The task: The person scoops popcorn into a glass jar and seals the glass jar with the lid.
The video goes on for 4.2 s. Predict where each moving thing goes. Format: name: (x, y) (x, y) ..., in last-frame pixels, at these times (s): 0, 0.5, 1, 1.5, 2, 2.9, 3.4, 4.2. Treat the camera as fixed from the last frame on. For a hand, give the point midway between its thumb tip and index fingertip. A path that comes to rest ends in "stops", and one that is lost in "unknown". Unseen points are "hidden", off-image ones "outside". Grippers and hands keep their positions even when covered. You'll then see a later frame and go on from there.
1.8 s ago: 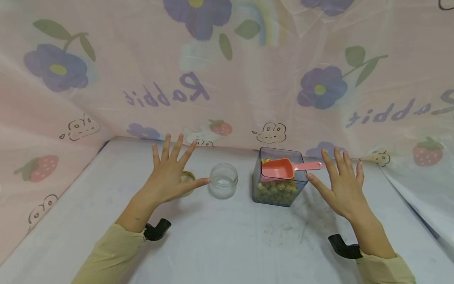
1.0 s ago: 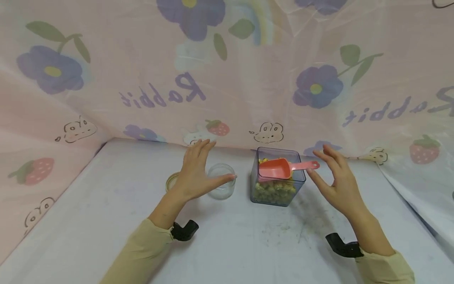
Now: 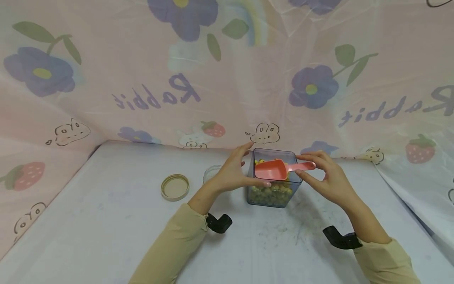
pink plastic scoop: (279, 169) (278, 169) (278, 169) (281, 166) (297, 155) (299, 156) (295, 154) (290, 156)
right hand: (300, 167) (300, 166) (297, 169) (303, 167) (317, 154) (315, 152) (309, 150) (304, 152)

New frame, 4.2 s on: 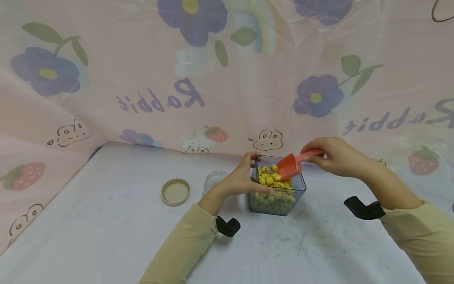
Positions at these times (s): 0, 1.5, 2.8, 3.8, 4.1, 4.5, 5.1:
pink plastic scoop: (294, 163) (281, 173) (286, 170) (293, 167) stops
right hand: (307, 159) (293, 174) (304, 170) (312, 168) (313, 168) (315, 169) (315, 172)

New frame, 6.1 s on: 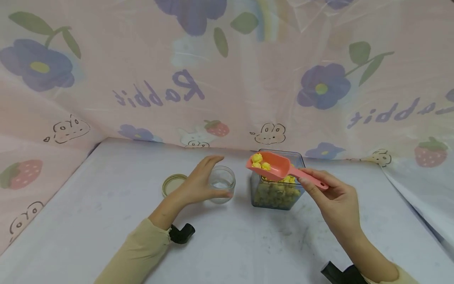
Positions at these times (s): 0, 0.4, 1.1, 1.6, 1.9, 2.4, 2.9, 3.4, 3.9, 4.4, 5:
pink plastic scoop: (279, 168) (269, 171) (258, 177) (250, 183) (245, 186) (244, 185) (244, 184) (247, 179) (246, 178) (246, 175) (243, 179)
right hand: (306, 177) (294, 180) (281, 187) (271, 192) (265, 194) (261, 193) (260, 190) (261, 182) (262, 180) (264, 181) (263, 185)

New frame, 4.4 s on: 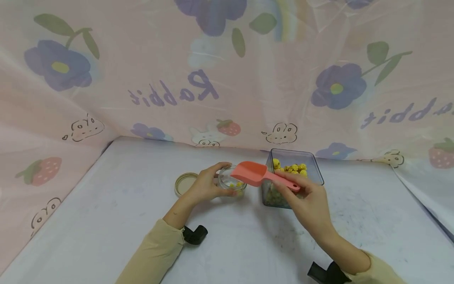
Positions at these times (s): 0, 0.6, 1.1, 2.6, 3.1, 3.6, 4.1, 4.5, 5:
pink plastic scoop: (260, 174) (256, 179) (281, 164) (313, 167) (320, 165) (323, 167) (322, 167) (312, 169) (308, 171)
left hand: (235, 180) (235, 180) (238, 178) (277, 163) (283, 163) stops
right hand: (278, 180) (277, 185) (305, 172) (336, 173) (343, 170) (345, 167) (340, 164) (328, 167) (325, 171)

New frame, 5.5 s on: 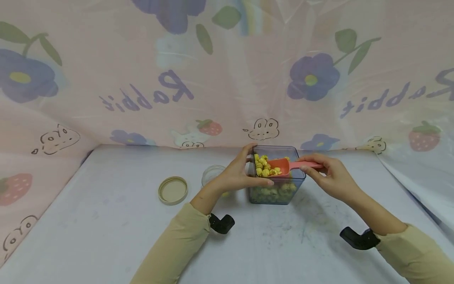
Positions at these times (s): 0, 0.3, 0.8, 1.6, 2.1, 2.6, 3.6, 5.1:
pink plastic scoop: (286, 166) (286, 167) (289, 166) (296, 165) (297, 164) (295, 163) (290, 162) (260, 169)
right hand: (302, 167) (303, 167) (309, 166) (318, 165) (319, 165) (319, 165) (314, 167) (283, 176)

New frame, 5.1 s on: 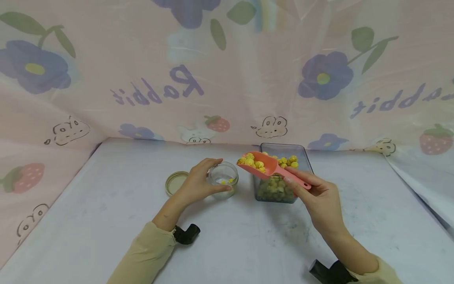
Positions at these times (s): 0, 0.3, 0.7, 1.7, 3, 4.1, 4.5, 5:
pink plastic scoop: (268, 167) (263, 169) (255, 173) (247, 180) (250, 180) (251, 177) (256, 173) (269, 166)
right hand: (291, 175) (285, 177) (275, 181) (265, 185) (267, 187) (271, 189) (277, 186) (292, 181)

